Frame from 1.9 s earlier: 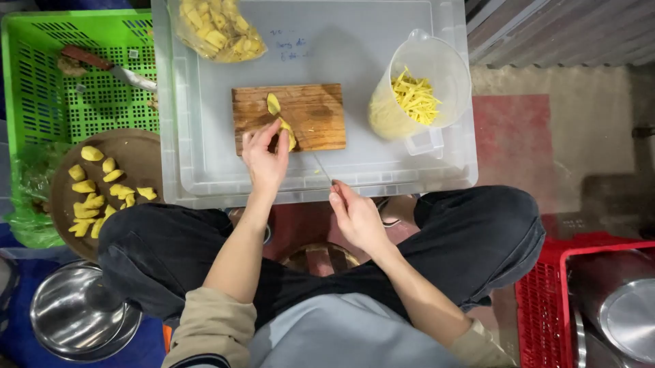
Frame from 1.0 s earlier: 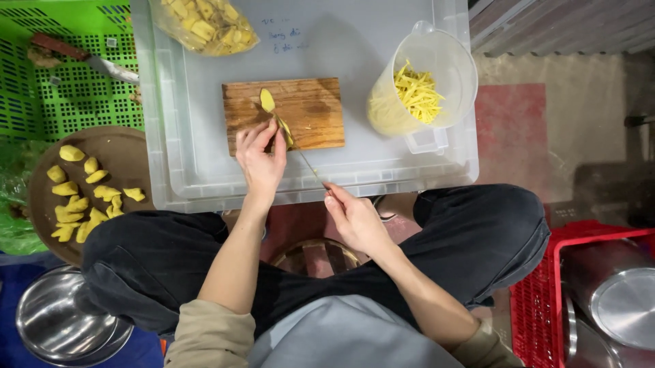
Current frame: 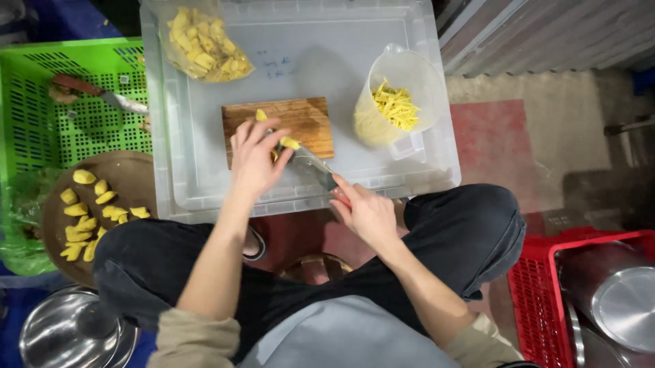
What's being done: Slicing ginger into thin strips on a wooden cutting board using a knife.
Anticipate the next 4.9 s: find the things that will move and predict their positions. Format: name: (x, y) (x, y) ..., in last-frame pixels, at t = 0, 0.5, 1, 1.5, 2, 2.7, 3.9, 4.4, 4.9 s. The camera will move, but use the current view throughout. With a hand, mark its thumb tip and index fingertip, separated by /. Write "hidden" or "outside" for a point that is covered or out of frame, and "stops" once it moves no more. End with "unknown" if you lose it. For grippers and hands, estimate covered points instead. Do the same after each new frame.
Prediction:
long knife with reddish handle: (318, 170) (316, 182) (344, 165) (341, 165) (344, 168) (328, 179) stops
peeled ginger chunk: (275, 153) (276, 148) (276, 148) (276, 148) (276, 148) (287, 147) (288, 145) (288, 142) (289, 150)
small thin ginger slice: (290, 143) (292, 164) (294, 182) (300, 174) hidden hidden hidden hidden hidden
left hand: (292, 150)/(288, 134) (275, 128)/(275, 125) (288, 180)/(292, 180) (293, 174)/(293, 172) unknown
right hand: (334, 201)/(334, 177) (342, 213)/(339, 182) (354, 196)/(358, 176) (351, 195)/(355, 177) (356, 192)/(355, 179) (343, 197)/(337, 189) stops

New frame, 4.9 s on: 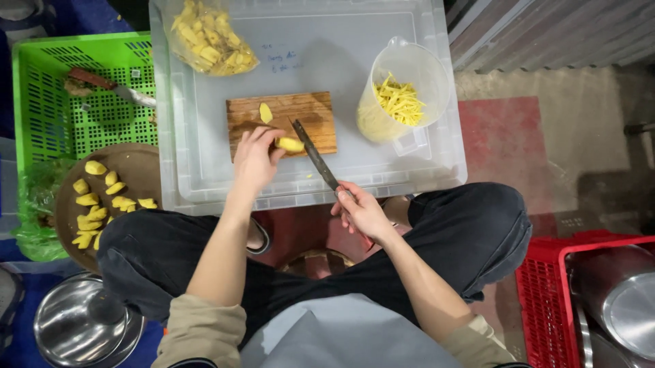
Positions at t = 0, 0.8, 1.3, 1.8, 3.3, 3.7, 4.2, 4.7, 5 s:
long knife with reddish handle: (326, 174) (323, 175) (323, 172) (320, 172) (318, 167) (315, 165) (321, 165) (324, 175) (323, 172)
left hand: (283, 152)/(283, 134) (297, 149)/(285, 145) stops
right hand: (341, 193)/(335, 184) (337, 194)/(332, 183) (337, 194)/(333, 183) (336, 203)/(331, 186) (333, 188)/(328, 177) (328, 184)/(323, 173) (342, 197)/(337, 182) (341, 205)/(337, 190) (342, 202)/(337, 187)

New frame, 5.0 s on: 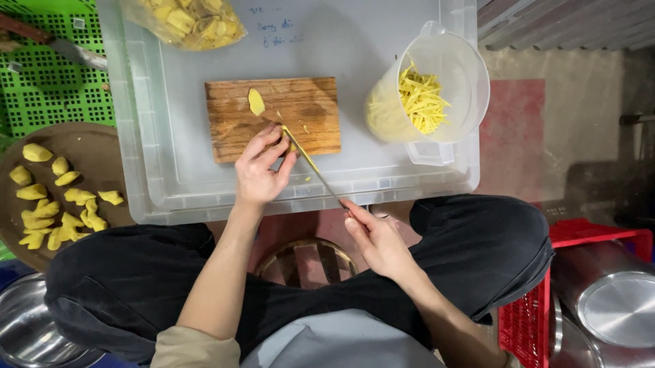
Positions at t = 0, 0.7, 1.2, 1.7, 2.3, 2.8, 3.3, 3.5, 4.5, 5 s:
long knife with reddish handle: (327, 186) (315, 173) (327, 179) (334, 171) (332, 172) (336, 170) (322, 179) (322, 186) (320, 181) (318, 178)
long oval ginger slice: hidden hidden (304, 147) (312, 140) (313, 140) (318, 140) (325, 135) stops
left hand: (294, 150)/(290, 140) (297, 151)/(289, 138) (295, 150)/(284, 136) (305, 153)/(298, 146) (299, 156)/(303, 141) (285, 150)/(284, 120) (291, 146)/(284, 137) stops
right hand: (349, 224)/(343, 203) (331, 199)/(325, 182) (346, 211)/(340, 191) (347, 209)/(344, 186) (348, 209)/(343, 188) (354, 203)/(348, 184) (342, 213)/(335, 192) (341, 222)/(333, 199) (341, 215)/(333, 195) (336, 213)/(331, 194)

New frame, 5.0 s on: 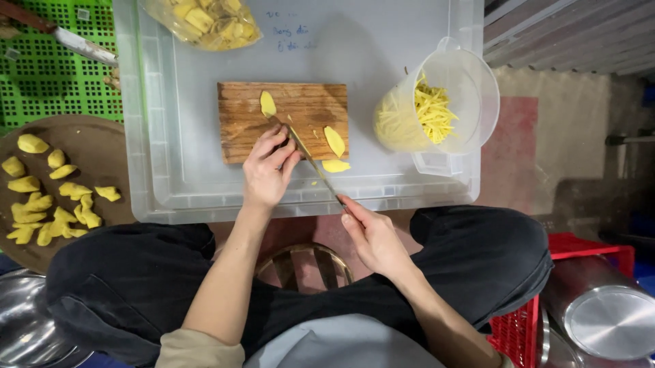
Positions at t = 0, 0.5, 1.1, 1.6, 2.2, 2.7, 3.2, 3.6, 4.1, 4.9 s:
long knife with reddish handle: (329, 184) (325, 181) (325, 175) (335, 196) (333, 193) (330, 188) (328, 184) (322, 176) (334, 194) (332, 194)
right hand: (346, 220)/(340, 201) (341, 215)/(336, 195) (341, 209)/(335, 189) (358, 235)/(350, 213) (357, 233)/(350, 212) (352, 227)/(345, 207) (348, 220)/(341, 201) (341, 208)/(336, 190) (358, 232)/(351, 212) (356, 232)/(348, 212)

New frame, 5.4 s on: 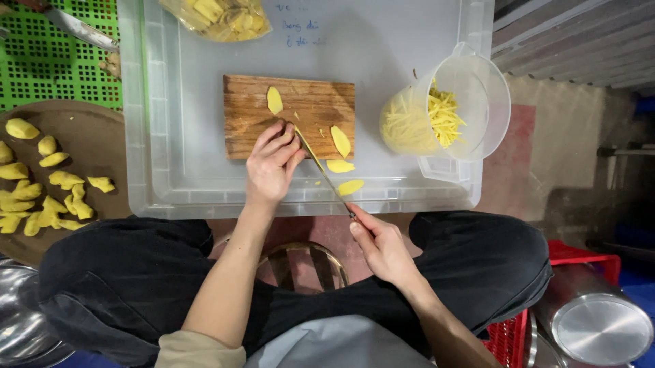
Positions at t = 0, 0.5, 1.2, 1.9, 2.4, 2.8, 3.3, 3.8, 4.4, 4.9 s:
long knife with reddish handle: (336, 190) (329, 181) (342, 190) (341, 198) (338, 195) (334, 193) (334, 190) (326, 176) (340, 191) (339, 195)
right hand: (356, 229)/(349, 208) (349, 218)/(344, 199) (366, 228)/(358, 210) (365, 234)/(357, 214) (362, 235)/(355, 216) (357, 230)/(350, 211) (355, 229)/(348, 211) (340, 207)/(334, 187) (362, 229)/(354, 210) (362, 236)/(356, 211)

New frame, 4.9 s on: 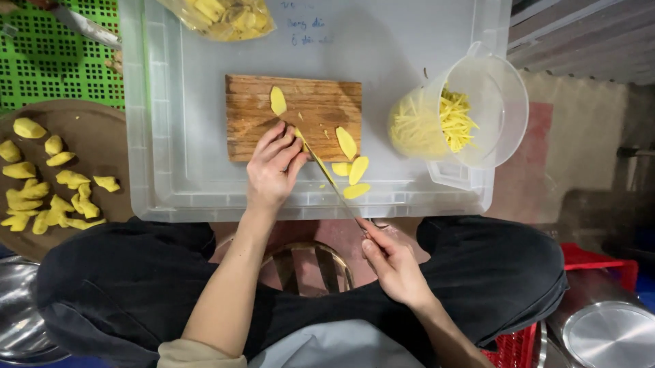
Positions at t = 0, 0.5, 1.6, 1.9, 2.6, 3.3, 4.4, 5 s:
long knife with reddish handle: (344, 200) (344, 203) (339, 203) (335, 194) (329, 183) (341, 198) (338, 199) (332, 190)
right hand: (366, 244)/(361, 218) (366, 245)/(361, 219) (358, 240)/(352, 219) (356, 236)/(349, 216) (344, 215)/(339, 196) (366, 239)/(358, 219) (360, 242)/(354, 222) (351, 224)/(344, 206)

